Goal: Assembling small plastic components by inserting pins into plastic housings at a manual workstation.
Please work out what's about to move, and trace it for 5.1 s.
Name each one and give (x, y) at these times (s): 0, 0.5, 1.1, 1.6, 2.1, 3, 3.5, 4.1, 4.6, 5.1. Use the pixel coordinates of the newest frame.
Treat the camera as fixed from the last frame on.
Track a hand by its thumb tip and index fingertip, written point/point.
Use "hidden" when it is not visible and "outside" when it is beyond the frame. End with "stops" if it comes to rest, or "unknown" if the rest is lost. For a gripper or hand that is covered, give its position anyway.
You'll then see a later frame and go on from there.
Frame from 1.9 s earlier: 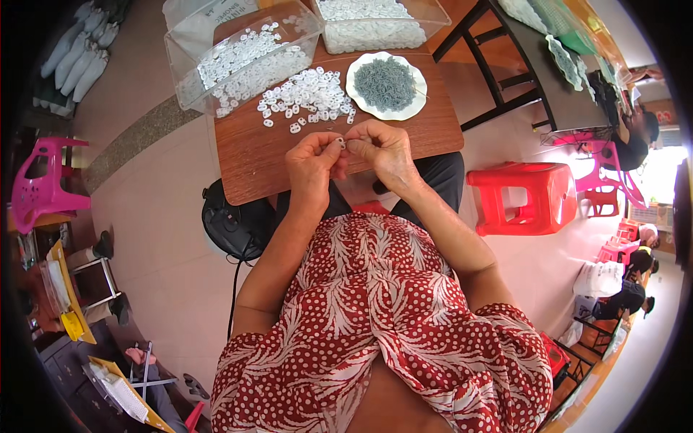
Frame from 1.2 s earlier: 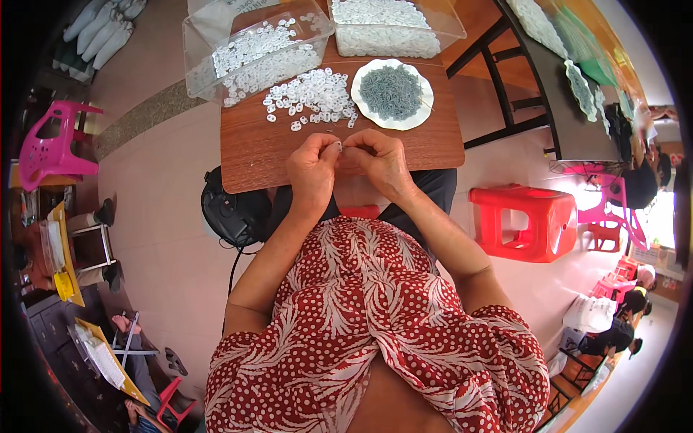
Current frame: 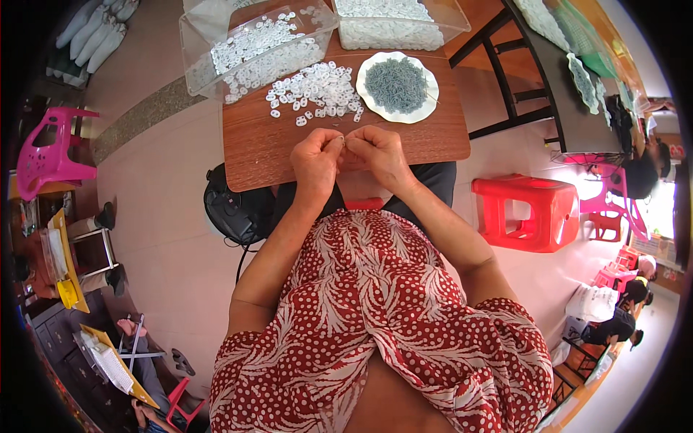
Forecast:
small white plastic housing: (342, 139) (331, 141) (306, 148) (279, 140) (264, 137) (318, 111) (335, 114) (346, 117) stops
white oval two-hole plastic piece: hidden hidden hidden hidden hidden (333, 111) (352, 113) stops
left hand: (340, 139)/(343, 138) (330, 139)/(333, 138) (304, 146)/(307, 146) (275, 140)/(277, 139) (260, 136)/(262, 135) (316, 110)/(319, 111) (332, 112)/(334, 113) (346, 116)/(347, 114) stops
right hand: (350, 141)/(346, 140) (341, 138)/(341, 143) (325, 140)/(326, 140) (300, 118)/(302, 116) (282, 121)/(282, 116) (338, 116)/(336, 106) (359, 115)/(358, 107) stops

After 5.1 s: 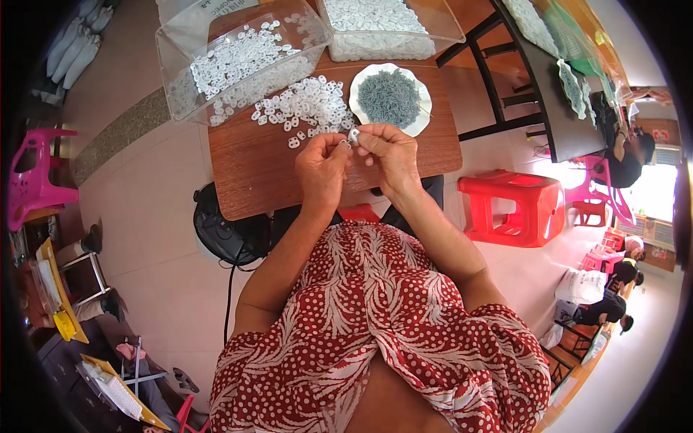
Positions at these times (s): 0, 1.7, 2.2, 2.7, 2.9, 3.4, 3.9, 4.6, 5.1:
white oval two-hole plastic piece: (354, 135) (349, 144) (352, 141) (350, 141) (350, 141) (351, 141) (352, 146) (349, 146) (345, 152)
right hand: (362, 135)/(360, 130) (350, 157)/(352, 138) (355, 153)/(356, 134) (354, 151)/(355, 133) (352, 151)/(353, 133) (352, 153)/(354, 134) (352, 156)/(358, 138) (347, 160)/(355, 139) (346, 161)/(355, 145)

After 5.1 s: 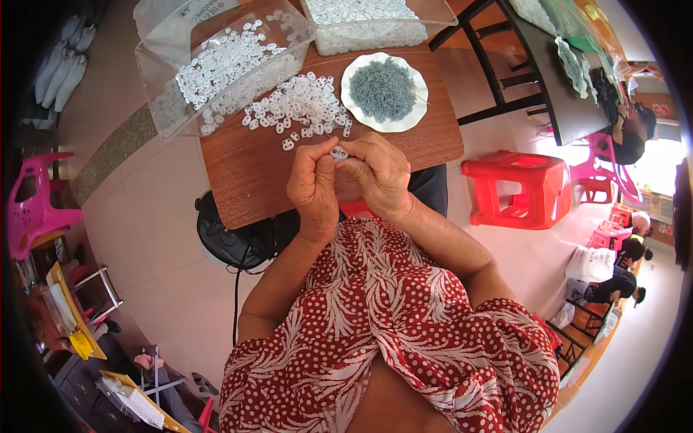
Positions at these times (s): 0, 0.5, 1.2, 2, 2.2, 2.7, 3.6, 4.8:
small white plastic housing: (338, 155) (337, 154) outside hidden hidden hidden hidden hidden
white oval two-hole plastic piece: (339, 154) (337, 154) outside hidden hidden hidden hidden hidden
small white plastic housing: (288, 144) (288, 144) (288, 144) (288, 144) (288, 148) (296, 149) (315, 154) (335, 158)
left hand: (331, 154)/(336, 142) (327, 151)/(334, 144) (288, 151)/(283, 140) (279, 147)/(277, 141) (288, 149)/(287, 143) (303, 156)/(301, 153) (317, 153)/(321, 151) (337, 155)/(337, 151)
right hand: (341, 163)/(349, 146) (340, 161)/(345, 146) (382, 7)/outside (321, 134)/(317, 128) (334, 136)/(332, 130) (340, 143)/(340, 138) (343, 150)/(345, 147) (346, 155)/(346, 146)

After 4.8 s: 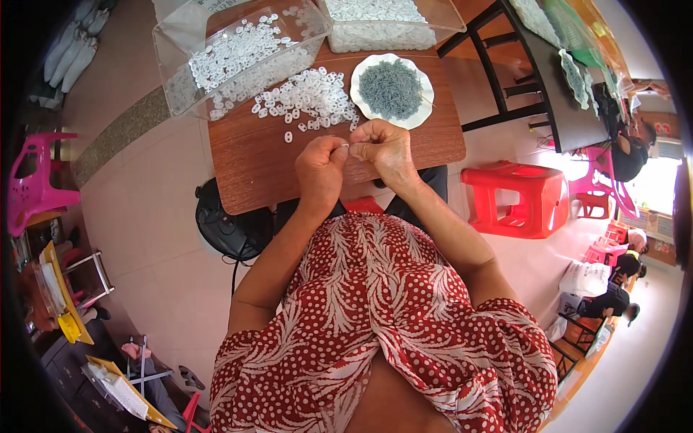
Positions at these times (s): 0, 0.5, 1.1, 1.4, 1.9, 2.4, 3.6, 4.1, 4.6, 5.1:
small white plastic housing: (343, 145) (337, 143) (302, 154) (271, 153) (272, 148) (306, 129) (337, 141) stops
white oval two-hole plastic piece: (288, 136) (288, 136) (288, 136) (297, 134) (315, 131) (335, 127) (347, 131) stops
left hand: (343, 146)/(344, 142) (337, 145)/(340, 143) (303, 154)/(305, 153) (271, 154)/(274, 152) (275, 149)/(278, 148) (303, 131)/(307, 129) (337, 139)/(338, 137) stops
right hand: (352, 147)/(353, 138) (347, 146)/(346, 143) (318, 145)/(318, 141) (298, 139)/(288, 134) (295, 141)/(293, 136) (343, 131)/(339, 122) (356, 134)/(350, 125) (352, 136)/(350, 127) stops

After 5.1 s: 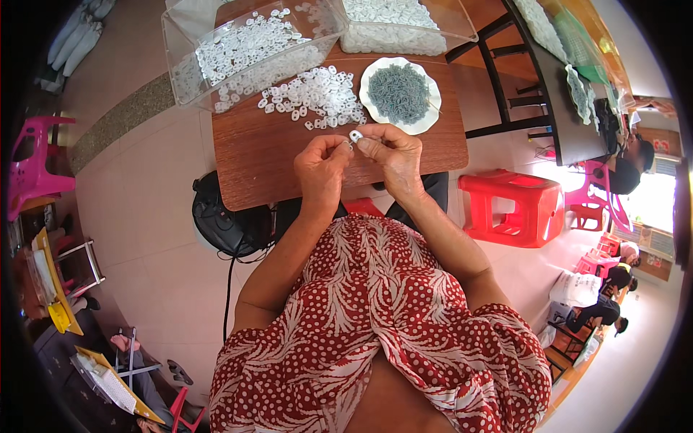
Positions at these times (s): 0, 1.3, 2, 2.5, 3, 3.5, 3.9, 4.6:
left hand: (347, 143)/(348, 143) (346, 143)/(348, 134) (351, 142)/(351, 131) (348, 142)/(349, 132) (345, 143)/(349, 137) (340, 146)/(343, 139) (338, 147)/(342, 142) (338, 147)/(340, 131)
right hand: (361, 142)/(359, 131) (353, 156)/(356, 139) (357, 154)/(357, 131) (356, 154)/(357, 136) (355, 153)/(357, 136) (351, 154)/(354, 137) stops

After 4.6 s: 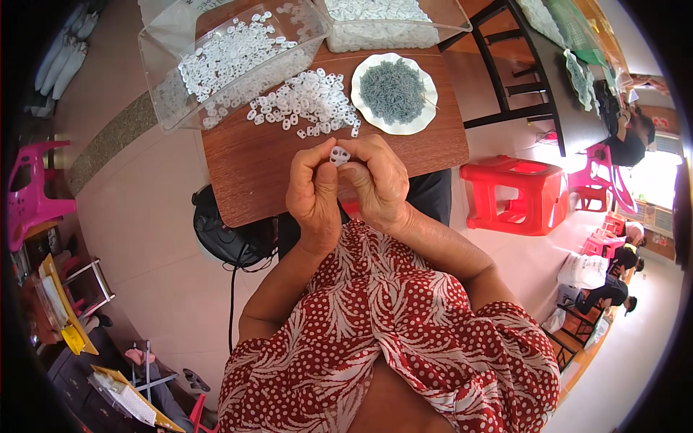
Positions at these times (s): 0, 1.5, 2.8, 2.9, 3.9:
small white plastic housing: (339, 157) (385, 56) hidden hidden hidden
white oval two-hole plastic piece: (340, 156) (385, 56) hidden hidden hidden
small white plastic housing: hidden hidden (287, 152) (287, 154) (282, 166)
left hand: (331, 164)/(331, 146) (253, 134)/(250, 121) (294, 153)/(290, 147) (295, 154)/(291, 149) (287, 166)/(285, 164)
right hand: (343, 165)/(347, 144) (389, 59)/(391, 53) (349, 152)/(348, 144) (348, 150)/(347, 143) (307, 149)/(310, 145)

